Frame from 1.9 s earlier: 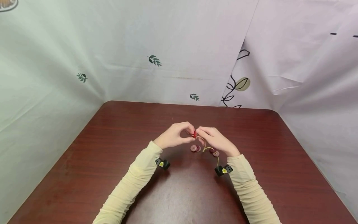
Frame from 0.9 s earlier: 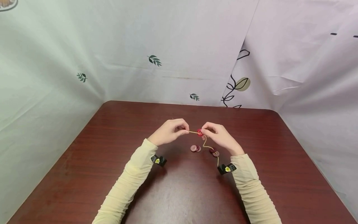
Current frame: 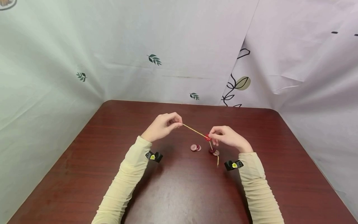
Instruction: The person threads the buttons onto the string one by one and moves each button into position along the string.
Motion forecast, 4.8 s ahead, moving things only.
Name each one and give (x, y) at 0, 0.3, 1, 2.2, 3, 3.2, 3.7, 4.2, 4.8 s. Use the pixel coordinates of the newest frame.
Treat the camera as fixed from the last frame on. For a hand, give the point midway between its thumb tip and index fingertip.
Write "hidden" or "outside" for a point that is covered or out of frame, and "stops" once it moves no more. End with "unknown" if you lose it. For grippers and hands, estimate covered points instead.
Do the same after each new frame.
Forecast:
yellow string: (204, 136) (203, 138) (202, 141) (200, 147) (205, 146) (205, 147) (206, 147) stops
bright red button: (208, 138) (210, 143) (212, 150) stops
left hand: (178, 126) (177, 125) (179, 126) (185, 131) (190, 136) (192, 139) (194, 145) (192, 152) (189, 145)
right hand: (208, 139) (210, 144) (214, 150) (188, 132) (193, 134) (194, 133) (194, 135) (194, 137) (197, 136)

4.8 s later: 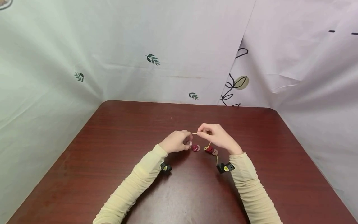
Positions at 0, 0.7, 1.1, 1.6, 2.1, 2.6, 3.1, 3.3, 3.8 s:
pink button: (190, 144) (190, 134) (191, 132) stops
left hand: (188, 145) (189, 135) (189, 134) stops

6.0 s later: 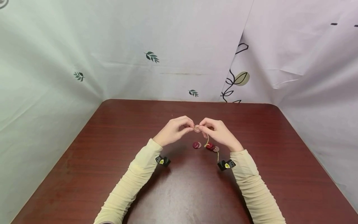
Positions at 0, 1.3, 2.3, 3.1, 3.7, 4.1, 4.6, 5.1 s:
yellow string: (207, 142) (201, 135) (203, 138) (199, 141) (199, 143) (207, 141) stops
pink button: (197, 129) (204, 139) (209, 144) stops
left hand: (191, 131) (183, 122) (184, 122) (187, 125) (189, 126) (191, 129) (196, 142) (197, 153)
right hand: (196, 129) (204, 141) (210, 146) (201, 132) (192, 128) (194, 129) (196, 131) (197, 131)

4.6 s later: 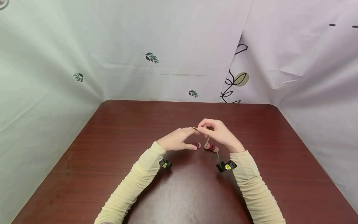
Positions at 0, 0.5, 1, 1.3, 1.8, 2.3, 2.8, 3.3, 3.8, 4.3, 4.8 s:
dark red button: (196, 145) hidden hidden hidden hidden (189, 131) (188, 129) (188, 128) (190, 130) stops
left hand: (196, 143) (197, 154) (192, 151) (189, 150) (188, 146) (190, 136) (189, 131) (189, 131) (190, 132) (191, 134) (193, 135)

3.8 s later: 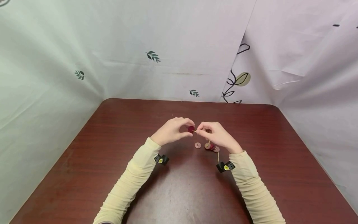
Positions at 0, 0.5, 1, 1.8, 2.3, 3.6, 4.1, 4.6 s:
yellow string: (210, 143) (209, 144) (210, 144) (207, 141) (208, 141) (204, 139) (197, 138) (200, 141)
dark red button: (191, 129) (193, 131) (193, 131) (195, 131) (196, 131) (198, 135) (199, 139) (204, 145)
left hand: (191, 132) (193, 134) (194, 135) (193, 135) (193, 133) (186, 126) stops
right hand: (195, 134) (195, 135) (194, 136) (195, 133) (195, 133) (197, 136) (198, 140) (204, 145)

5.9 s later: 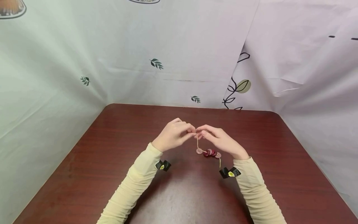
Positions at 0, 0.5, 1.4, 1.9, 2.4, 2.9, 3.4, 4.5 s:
yellow string: (199, 148) (207, 146) (210, 146) (213, 146) (213, 147) stops
pink button: (199, 151) (199, 151) (199, 151) (199, 151) (197, 153) (195, 154) (194, 159) (191, 150)
left hand: (193, 134) (194, 135) (197, 141) (201, 154) (201, 162) (195, 159) (192, 161) (190, 152)
right hand: (196, 134) (196, 136) (203, 138) (205, 137) (205, 139) stops

